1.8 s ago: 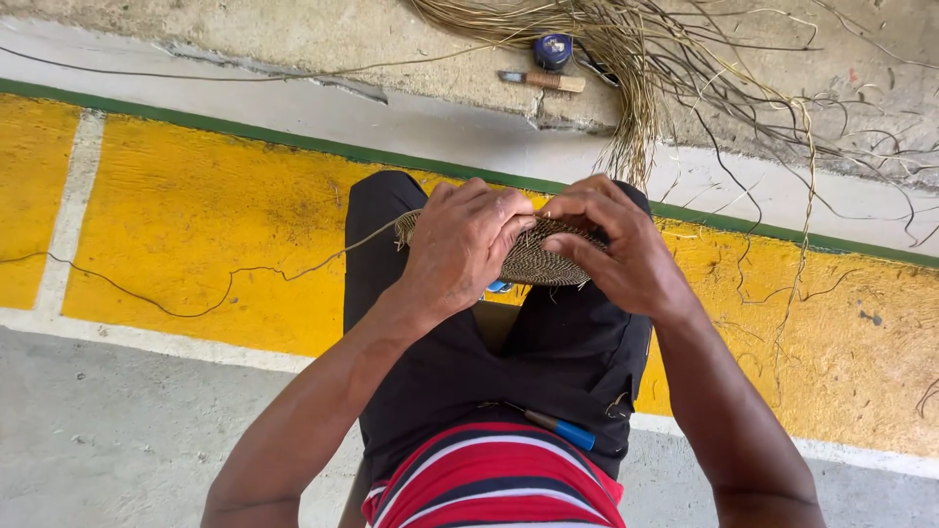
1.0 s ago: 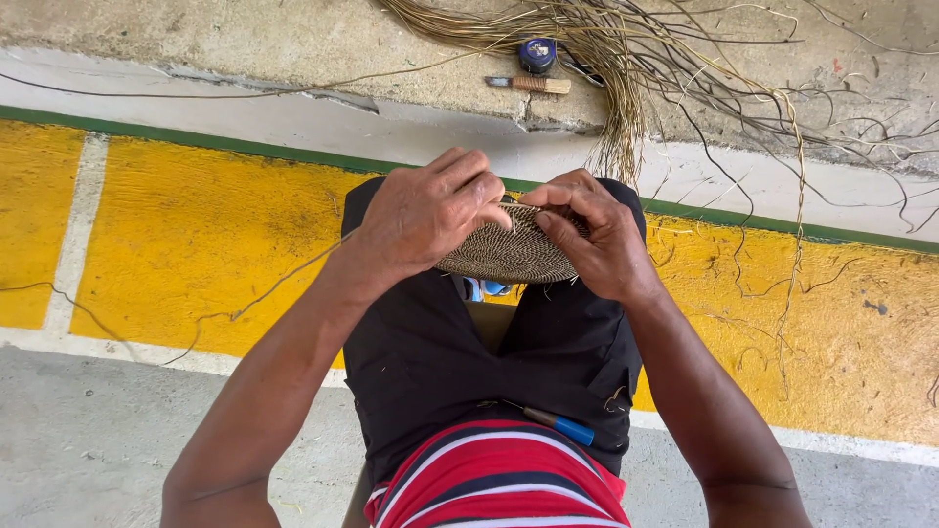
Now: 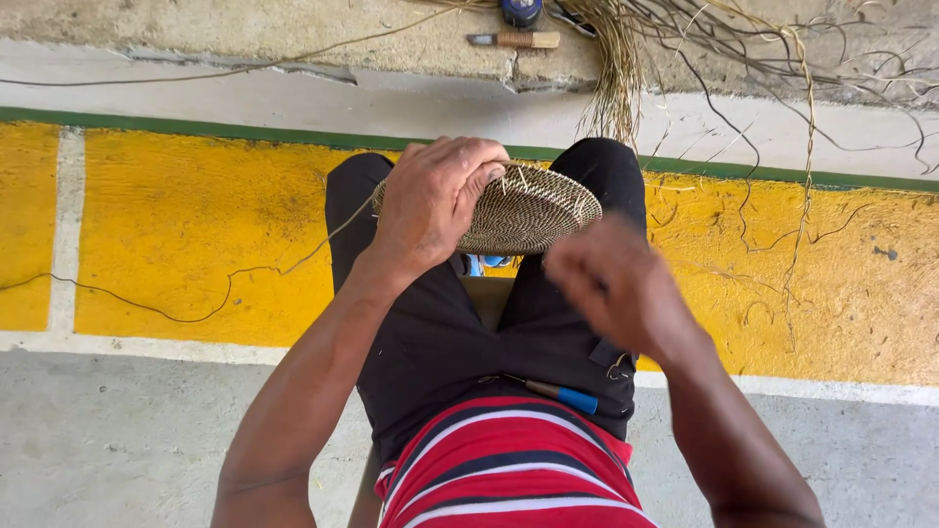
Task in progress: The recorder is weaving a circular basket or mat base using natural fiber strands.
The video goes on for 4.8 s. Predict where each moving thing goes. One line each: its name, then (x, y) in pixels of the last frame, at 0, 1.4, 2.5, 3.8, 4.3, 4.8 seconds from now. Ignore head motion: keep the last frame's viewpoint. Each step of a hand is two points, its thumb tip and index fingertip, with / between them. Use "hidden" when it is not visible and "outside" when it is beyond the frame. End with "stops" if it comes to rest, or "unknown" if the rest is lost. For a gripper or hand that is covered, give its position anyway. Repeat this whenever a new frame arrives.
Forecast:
round woven fiber base: (491, 208) (494, 227) (496, 224) (482, 198) (479, 186) (466, 185)
blue-handled awl: (560, 393) hidden (557, 299) (565, 311) (567, 309) (572, 304)
bundle of tan fiber strands: (609, 29) (609, 29) (609, 29) outside outside outside
left hand: (503, 172)/(501, 158) (514, 202)/(515, 189) (514, 220)/(524, 197) (511, 210)/(519, 177) (508, 205)/(516, 169) (501, 200)/(510, 169)
right hand: (558, 273)/(560, 258) (549, 254)/(551, 228) (607, 231)/(596, 222) (683, 60)/(693, 44) (705, 40)/(715, 14) (500, 20)/(499, 6)

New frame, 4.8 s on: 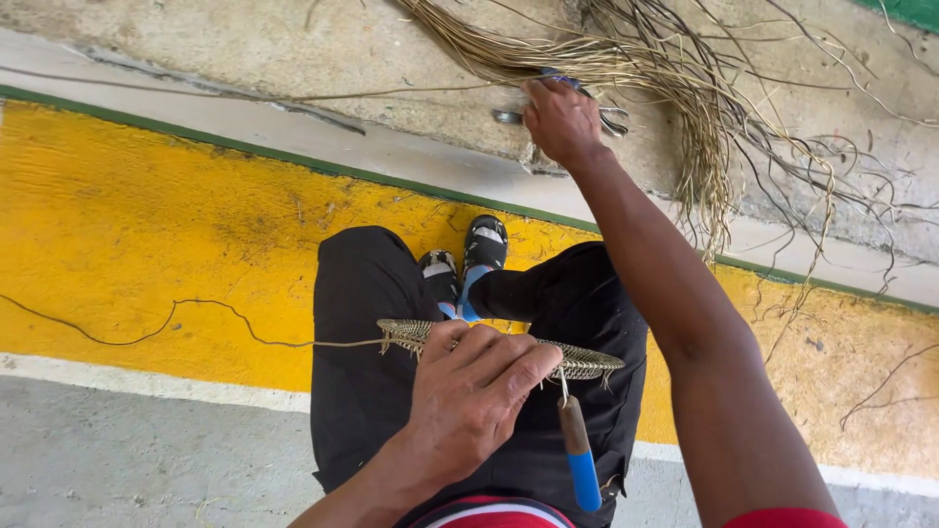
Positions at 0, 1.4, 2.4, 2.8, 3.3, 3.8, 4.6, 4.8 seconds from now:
round woven fiber base: (500, 349) (507, 389) (530, 436) (543, 434) (519, 398) (512, 395) (507, 403) (510, 409)
blue-handled awl: (578, 450) (589, 472) (599, 513) (605, 509) (587, 467) (578, 461) (574, 488) (575, 499)
long pale fiber strand: hidden hidden (550, 329) (579, 401) (610, 397) (562, 389) (542, 401) (519, 486)
left hand: (536, 370)/(556, 349) (559, 382)/(568, 361) (566, 397)/(564, 388) (567, 395)/(566, 383) (545, 345)/(527, 356) (532, 349)/(529, 341) (506, 355)/(519, 340) (489, 358)/(509, 345)
right hand: (527, 105)/(527, 88) outside (933, 365)/outside outside unknown

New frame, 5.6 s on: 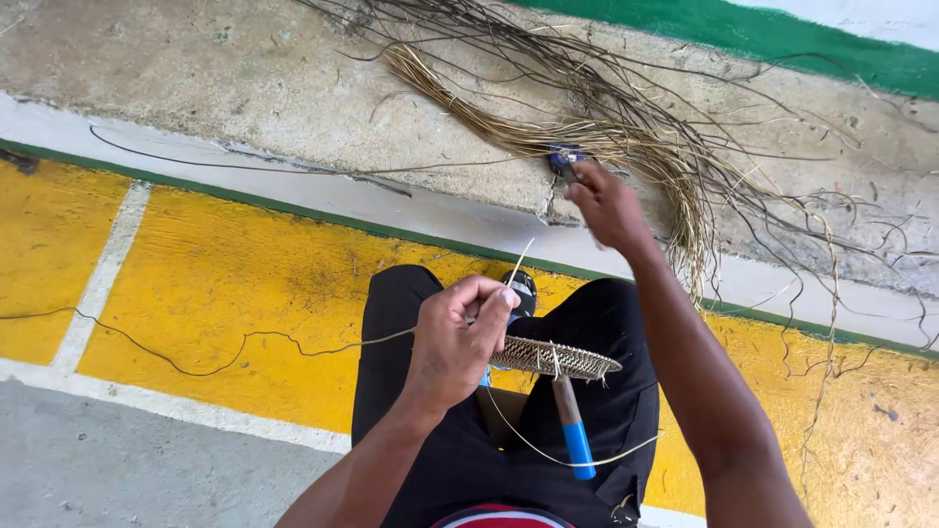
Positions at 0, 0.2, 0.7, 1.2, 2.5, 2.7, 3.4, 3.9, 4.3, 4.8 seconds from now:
round woven fiber base: (521, 352) (538, 354) (546, 356) (545, 354) (544, 370) (550, 365) (542, 365) (538, 370) (540, 382) (531, 385)
blue-handled awl: (572, 424) (592, 426) (608, 433) (606, 428) (608, 452) (613, 444) (602, 434) (598, 442) (601, 465) (584, 469)
small wooden-handled knife: (572, 176) (606, 263) (606, 300) (678, 269) (647, 279) (568, 314) (625, 215) stops
long pale fiber strand: (514, 430) (559, 420) (590, 414) (582, 414) (532, 424) (540, 417) (541, 426) (536, 434) (687, 509) outside
left hand: (514, 293)/(518, 305) (541, 284)/(538, 286) (567, 310)/(557, 307) (556, 300)/(553, 307) (542, 313)/(542, 331) (560, 311)/(554, 315) (548, 309)/(535, 318) (551, 306)/(536, 312) (562, 381)/(558, 365) (565, 381)/(571, 362)
right hand: (576, 190)/(572, 182) (610, 257)/(596, 247) (596, 290)/(594, 272) (661, 277)/(646, 261) (629, 280)/(617, 257) (567, 312)/(555, 289) (588, 203)/(585, 202) (556, 297)/(542, 294) (838, 364)/(816, 361) (599, 426)/(584, 424)

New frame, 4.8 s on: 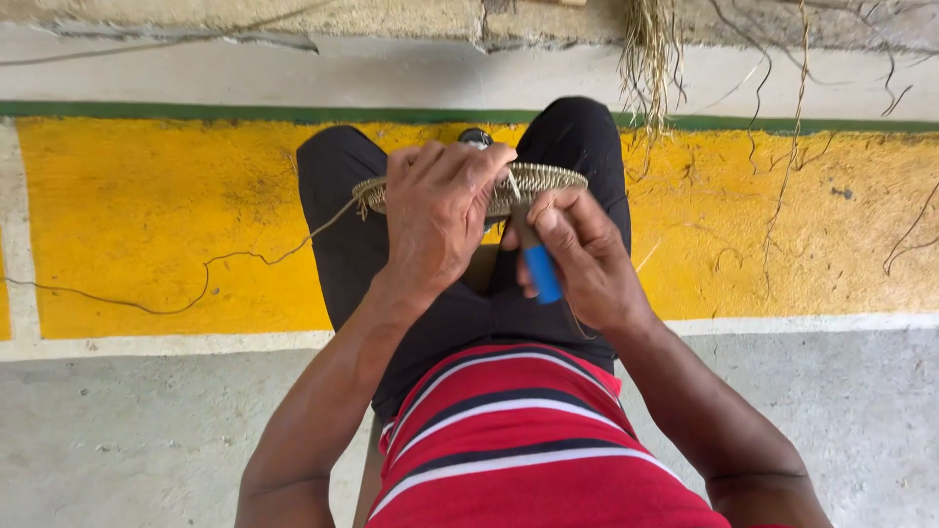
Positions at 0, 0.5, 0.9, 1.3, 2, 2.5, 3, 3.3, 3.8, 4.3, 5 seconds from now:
blue-handled awl: (534, 249) (551, 361) (545, 350) (567, 318) stops
long pale fiber strand: (581, 326) (578, 314) (575, 306) (573, 297) (568, 294) (536, 206) (530, 199) (529, 202) (559, 258) (539, 223) (566, 86)
left hand: (506, 178)/(506, 153) (505, 157)/(503, 148) (503, 159)/(503, 150) (500, 185)/(494, 172) (502, 197)/(501, 174) (505, 185)/(504, 160) (502, 198)/(506, 173) (501, 198)/(504, 171) (502, 197)/(500, 178) (505, 187)/(508, 169) (494, 183)/(507, 161)
right hand: (549, 217)/(535, 222) (562, 375)/(549, 357) (554, 357)/(546, 346) (530, 234)/(531, 253) (518, 210)/(518, 228) (532, 201)/(532, 226) (533, 200)/(526, 217) (526, 209)/(524, 219) (559, 151)/(551, 157) (590, 10)/(576, 10) unknown

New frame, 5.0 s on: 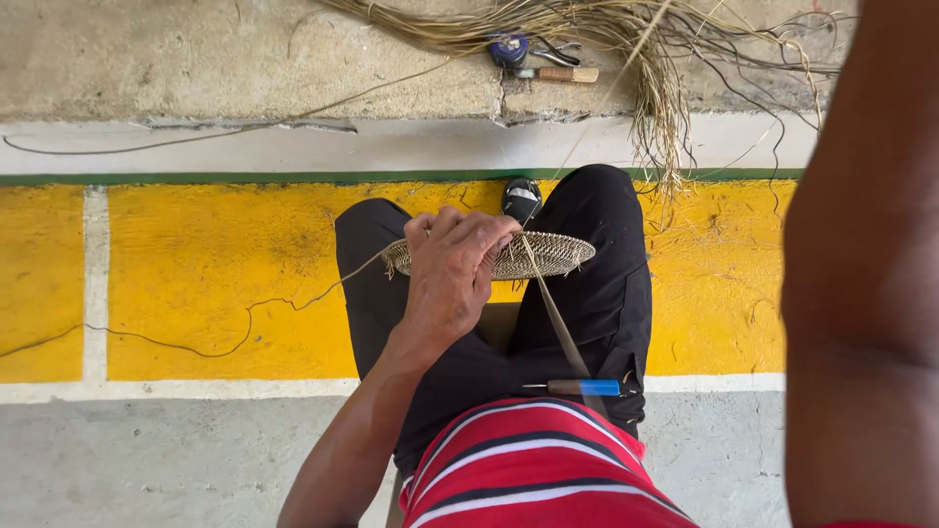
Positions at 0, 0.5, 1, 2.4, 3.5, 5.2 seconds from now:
long pale fiber strand: (565, 165) (585, 35) (562, 300) (523, 152) (534, 137) hidden

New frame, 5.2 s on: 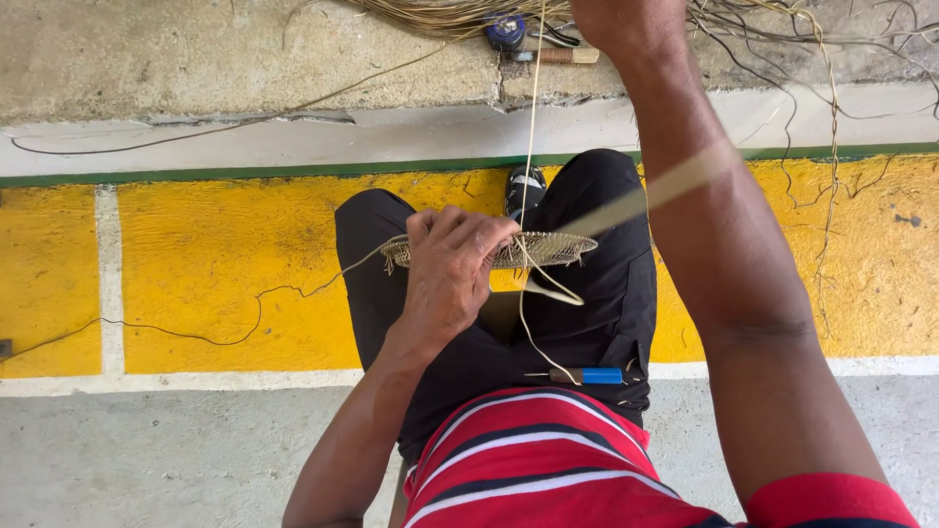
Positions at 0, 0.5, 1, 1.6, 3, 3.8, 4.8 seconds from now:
round woven fiber base: (490, 249) (489, 245) (480, 245) (481, 249) (472, 243) (468, 242) (478, 244)
long pale fiber strand: hidden hidden (545, 120) (523, 213) (550, 306) (447, 63) (538, 124)

